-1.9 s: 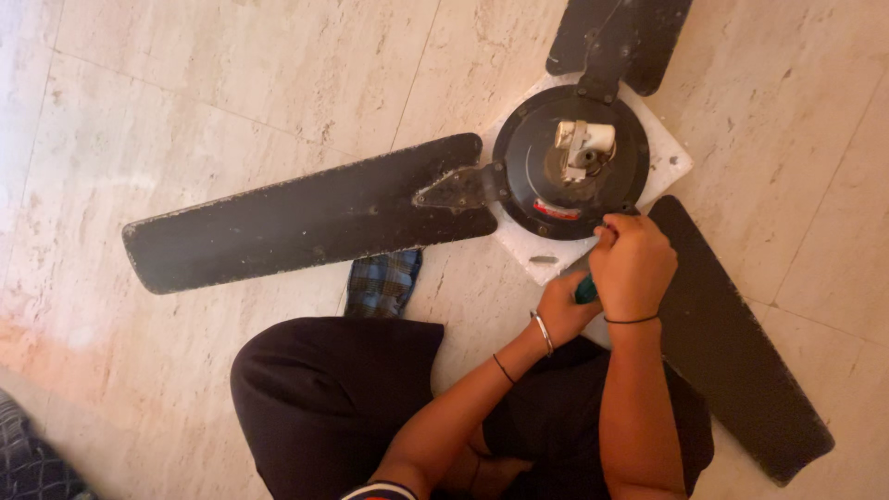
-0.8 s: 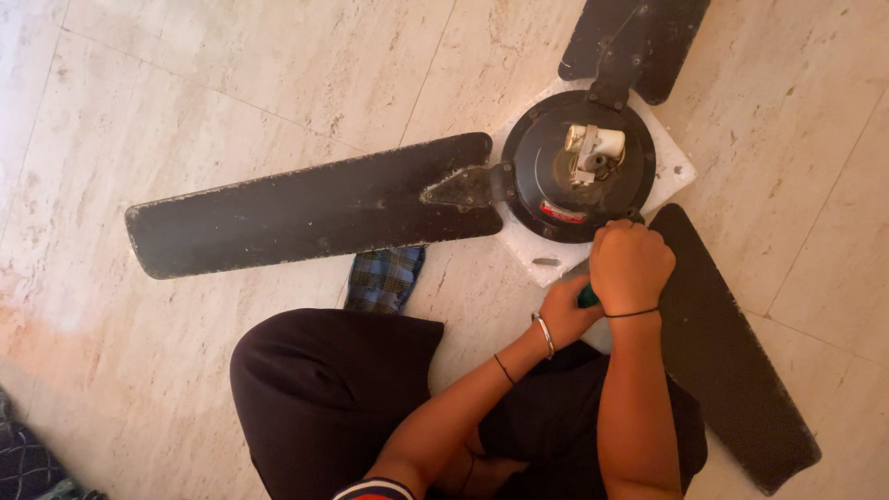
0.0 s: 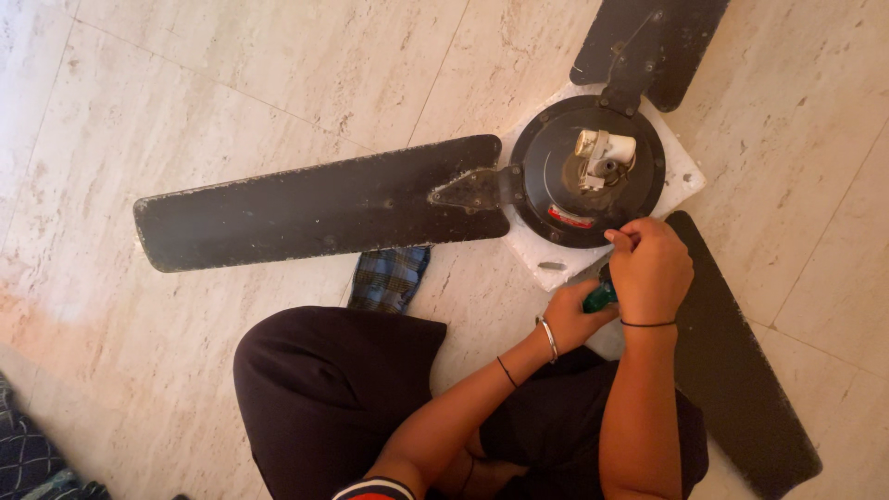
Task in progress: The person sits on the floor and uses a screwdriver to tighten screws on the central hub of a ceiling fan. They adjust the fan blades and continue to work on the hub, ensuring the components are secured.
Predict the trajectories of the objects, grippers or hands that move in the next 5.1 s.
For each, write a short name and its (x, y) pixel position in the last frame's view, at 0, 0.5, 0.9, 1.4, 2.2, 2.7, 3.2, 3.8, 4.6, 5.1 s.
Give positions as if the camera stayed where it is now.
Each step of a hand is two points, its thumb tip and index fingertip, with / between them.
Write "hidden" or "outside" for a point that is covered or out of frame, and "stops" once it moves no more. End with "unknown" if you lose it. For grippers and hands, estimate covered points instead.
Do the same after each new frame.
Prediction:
green-handled screwdriver: (599, 297) (600, 297) (600, 296) (601, 298) (602, 301) (601, 302) (574, 301) (776, 259) (730, 239) (722, 236)
left hand: (618, 310)/(609, 299) (619, 310)/(610, 300) (619, 310)/(610, 300) (620, 311)/(611, 302) (622, 313)/(612, 303) (622, 314)/(613, 302) (600, 305)/(572, 255) (570, 308)/(587, 279) (558, 295)/(571, 278) (560, 293)/(572, 277)
right hand: (611, 232)/(626, 239) (608, 239)/(629, 254) (608, 239)/(630, 248) (615, 236)/(626, 235) (621, 239)/(630, 242) (617, 239)/(632, 249) (608, 333)/(609, 284) (719, 248)/(750, 239) (689, 232)/(733, 226) (680, 230)/(722, 224)

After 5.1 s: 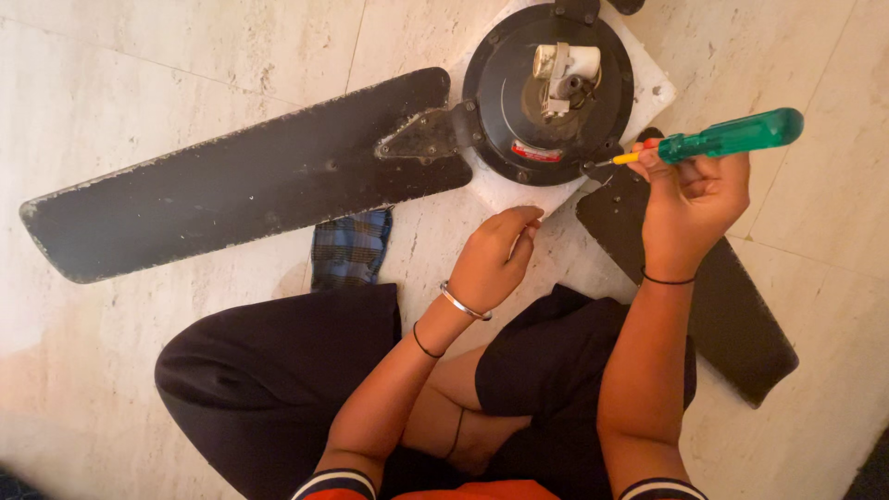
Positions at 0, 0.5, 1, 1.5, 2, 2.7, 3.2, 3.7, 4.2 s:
green-handled screwdriver: (692, 144) (693, 147) (694, 150) (676, 149) (636, 144) (661, 131) (657, 164) (657, 160) (663, 169)
right hand: (648, 144)/(691, 131) (650, 147)/(692, 139) (650, 148)/(693, 140) (636, 155)/(671, 149) (614, 149)/(628, 140) (626, 162)/(646, 125) (605, 169)/(640, 141) (608, 164)/(623, 155) (612, 173)/(614, 159)

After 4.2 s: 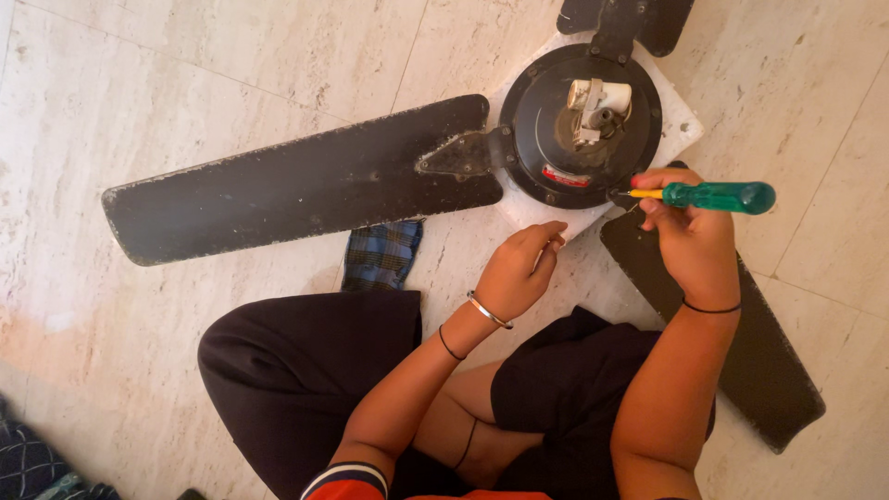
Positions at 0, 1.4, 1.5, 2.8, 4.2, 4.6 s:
green-handled screwdriver: (694, 196) (703, 184) (703, 188) (689, 187) (712, 197) (708, 207)
right hand: (642, 197)/(645, 184) (645, 195)/(650, 178) (642, 194)/(661, 181) (639, 193)/(639, 183) (660, 212)/(743, 136) (706, 208)/(812, 157)

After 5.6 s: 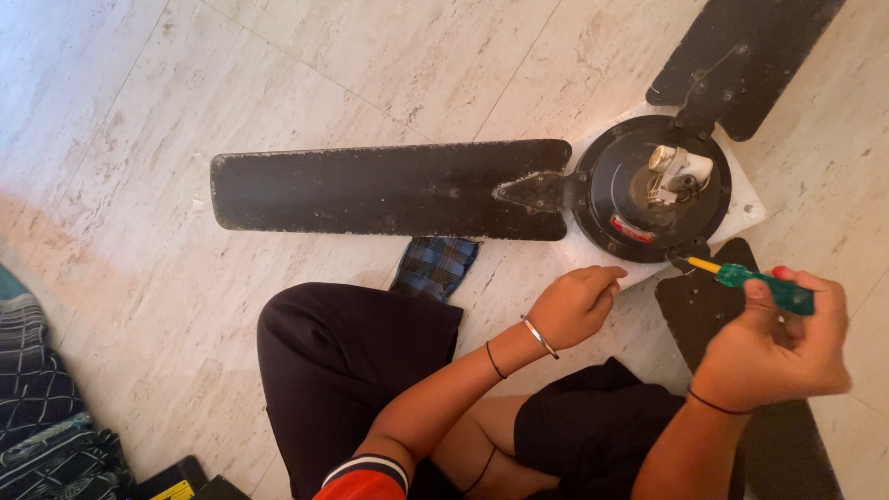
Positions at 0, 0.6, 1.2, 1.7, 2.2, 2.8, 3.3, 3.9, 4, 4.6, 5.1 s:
green-handled screwdriver: (742, 278) (760, 284) (772, 266) (776, 267) (745, 262) (766, 276) (620, 323) (511, 380) (492, 386) (508, 358) (519, 356)
small metal screw: (672, 256) (680, 256) (678, 238) (685, 242) (690, 236) (690, 245) (694, 285) hidden hidden hidden hidden
left hand: (612, 290)/(623, 273) (616, 317)/(621, 304) (612, 333)/(619, 325) (610, 334)/(618, 324) (609, 334)/(618, 325) (621, 316)/(627, 307) (610, 334)/(621, 320) (510, 389)/(504, 379) (496, 397)/(490, 388) (507, 374)/(506, 367) (517, 370)/(512, 359)
right hand: (755, 271)/(783, 280) (768, 291)/(800, 305) (792, 259)/(840, 271) (784, 268)/(829, 274) (756, 261)/(768, 261) (765, 267)/(806, 278) (616, 347)/(632, 326) (674, 298)/(713, 313) (681, 299)/(718, 312) (691, 319)/(713, 325) (638, 323)/(650, 317)

